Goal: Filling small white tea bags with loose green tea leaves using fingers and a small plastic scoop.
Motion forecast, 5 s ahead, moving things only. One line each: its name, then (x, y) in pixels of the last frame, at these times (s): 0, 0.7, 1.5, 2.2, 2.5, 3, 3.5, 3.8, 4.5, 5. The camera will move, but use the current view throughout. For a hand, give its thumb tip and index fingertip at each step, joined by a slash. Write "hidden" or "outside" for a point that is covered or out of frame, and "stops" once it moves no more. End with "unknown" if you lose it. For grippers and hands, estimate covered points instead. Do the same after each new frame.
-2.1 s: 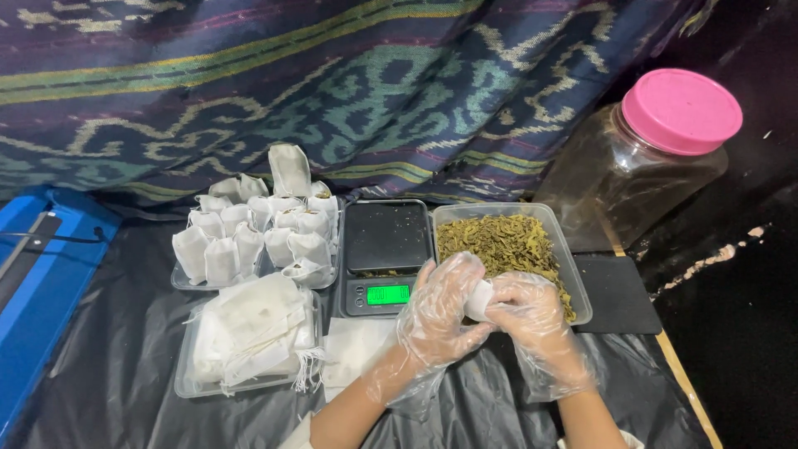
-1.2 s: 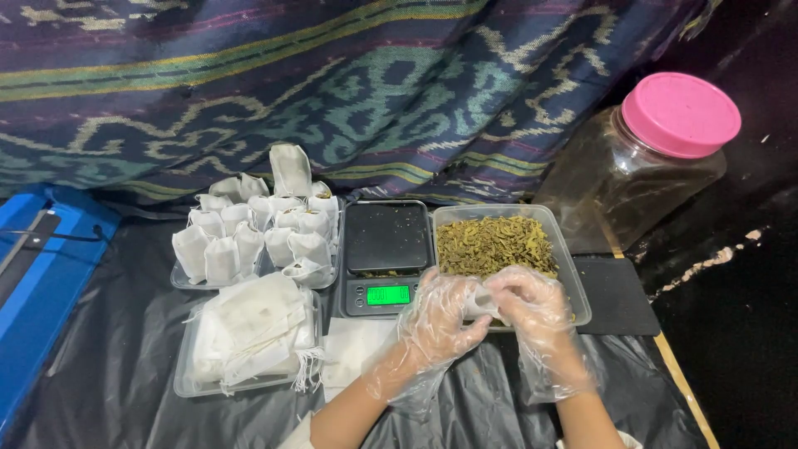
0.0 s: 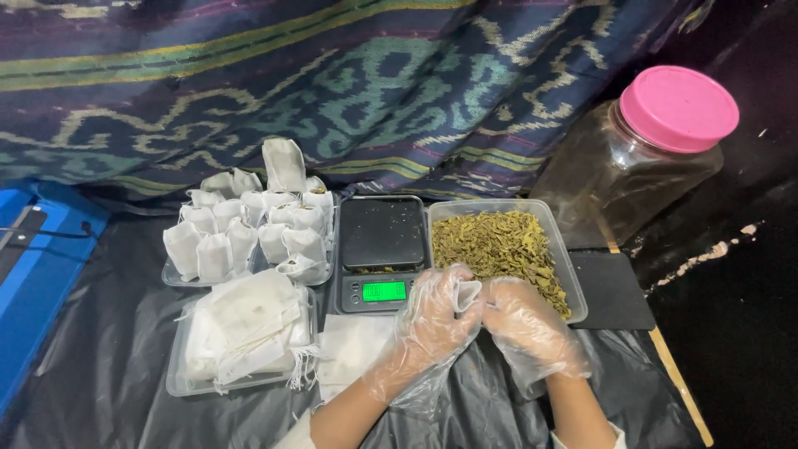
left hand: (480, 307)/(468, 281) (484, 308)/(472, 271) (486, 308)/(472, 267) (490, 309)/(473, 263) (491, 308)/(472, 265) (491, 309)/(472, 263) (490, 308)/(471, 265) (490, 307)/(472, 266) (491, 309)/(472, 265) (490, 308)/(470, 258)
right hand: (467, 301)/(459, 293) (466, 319)/(469, 320) (504, 265)/(504, 248) (491, 281)/(493, 264) (489, 281)/(488, 266) (497, 278)/(488, 256) (487, 282)/(487, 268) (481, 280)/(486, 282) (508, 276)/(494, 269) (482, 314)/(472, 317)

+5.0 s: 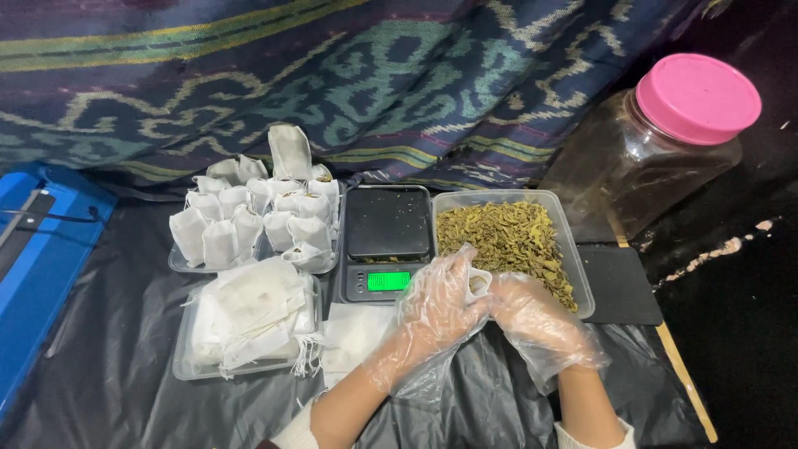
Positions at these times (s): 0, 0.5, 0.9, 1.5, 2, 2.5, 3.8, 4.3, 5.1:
small white tea bag: (478, 286) (480, 284) (480, 285) (486, 284) (486, 284) (486, 285) (499, 282) (505, 276) (493, 280)
right hand: (487, 306)/(478, 309) (471, 297)/(479, 310) (470, 307)/(469, 304) (508, 264)/(512, 250) (499, 281)/(511, 249) (510, 273)/(502, 254) (517, 270)/(512, 261) (529, 268)/(528, 257) (501, 276)/(498, 264)

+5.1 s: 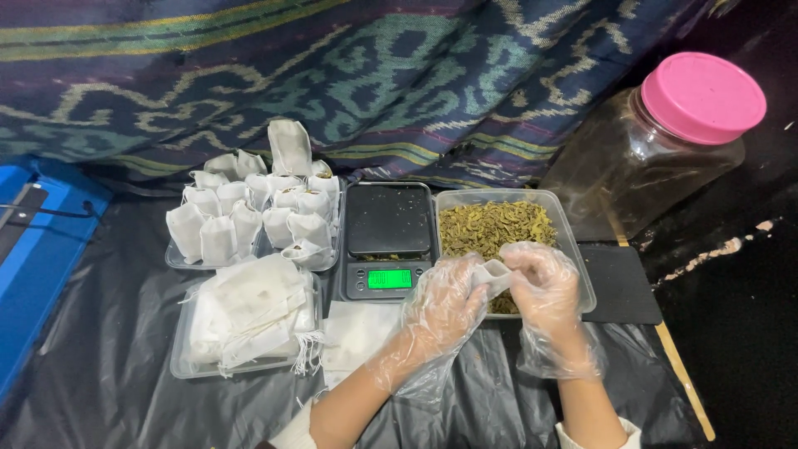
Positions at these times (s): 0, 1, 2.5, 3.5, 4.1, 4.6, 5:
left hand: (486, 288)/(482, 260) (478, 272)/(474, 275) (471, 271)/(467, 277) (483, 280)/(473, 285) (484, 280)/(476, 285) (483, 279)/(475, 282) (478, 278)/(472, 281)
right hand: (501, 273)/(499, 261) (483, 291)/(489, 308) (467, 309)/(469, 313) (502, 255)/(501, 251) (489, 256)/(493, 240) (509, 244)/(500, 249) (513, 285)/(519, 291)

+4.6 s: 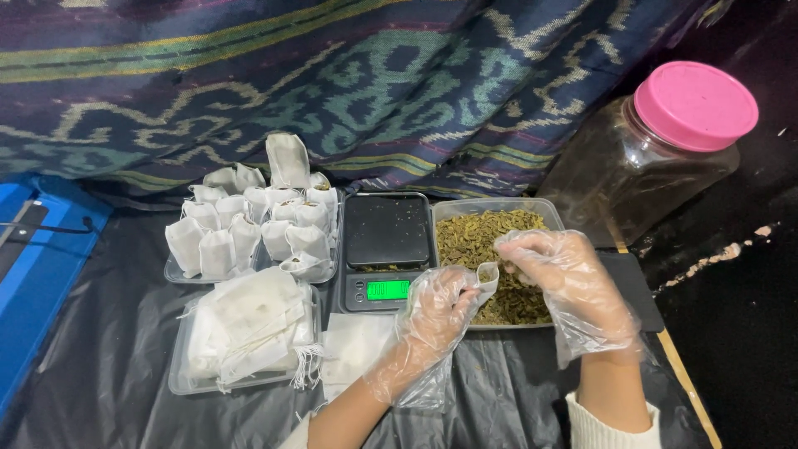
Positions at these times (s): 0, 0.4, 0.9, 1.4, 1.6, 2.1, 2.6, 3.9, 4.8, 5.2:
left hand: (479, 287)/(471, 290) (474, 286)/(469, 289) (473, 285)/(467, 290) (472, 282)/(467, 288) (478, 285)/(474, 288) (464, 281)/(459, 294) (459, 282)/(460, 278) (477, 287)/(466, 297) stops
right hand: (503, 252)/(495, 257) (511, 292)/(517, 298) (481, 312)/(478, 303) (500, 305)/(502, 300) (496, 294)/(500, 300) (492, 291)/(491, 294) (472, 313)/(482, 314) (504, 262)/(508, 240) (506, 265)/(497, 252) (515, 267)/(490, 256)

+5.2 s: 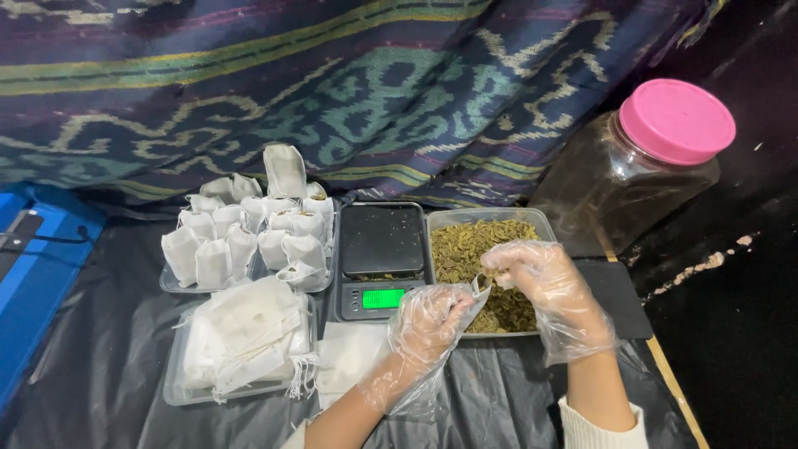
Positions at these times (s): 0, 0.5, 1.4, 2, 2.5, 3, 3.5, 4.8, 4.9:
left hand: (473, 296)/(466, 302) (472, 296)/(464, 300) (460, 295)/(458, 300) (458, 295)/(458, 299) (455, 294)/(456, 298) (459, 293)/(458, 300) (458, 292)/(459, 299) (469, 301)/(466, 307) (470, 300)/(466, 308)
right hand: (509, 274)/(485, 263) (492, 285)/(487, 289) (491, 279)/(485, 271) (492, 286)/(476, 263) (499, 283)/(499, 280) (493, 306)/(488, 308) (448, 320)/(471, 319) (495, 278)/(492, 260) (494, 283)/(492, 264)

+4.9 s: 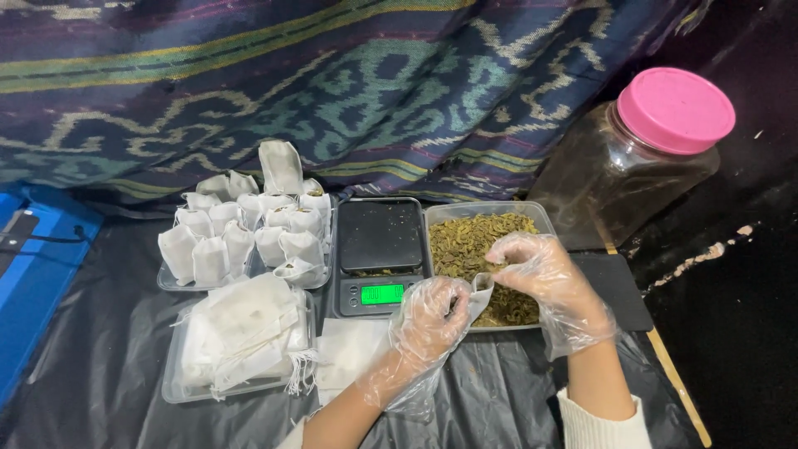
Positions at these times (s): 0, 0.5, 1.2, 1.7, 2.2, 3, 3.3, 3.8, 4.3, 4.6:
small white tea bag: (480, 292) (480, 291) (480, 291) (475, 289) (474, 286) (472, 282) (471, 282) (470, 278) stops
left hand: (466, 295)/(463, 303) (466, 294)/(461, 303) (466, 295)/(464, 300) (454, 293)/(457, 297) (444, 288)/(457, 293) (457, 287)/(454, 292) stops
right hand: (491, 278)/(488, 258) (500, 273)/(488, 262) (494, 272)/(482, 266) (483, 276)/(481, 277) (489, 268)/(484, 287) (486, 305)/(506, 315) (480, 314)/(475, 316) (455, 315)/(466, 319) (453, 325)/(459, 321) (463, 324)/(464, 317)

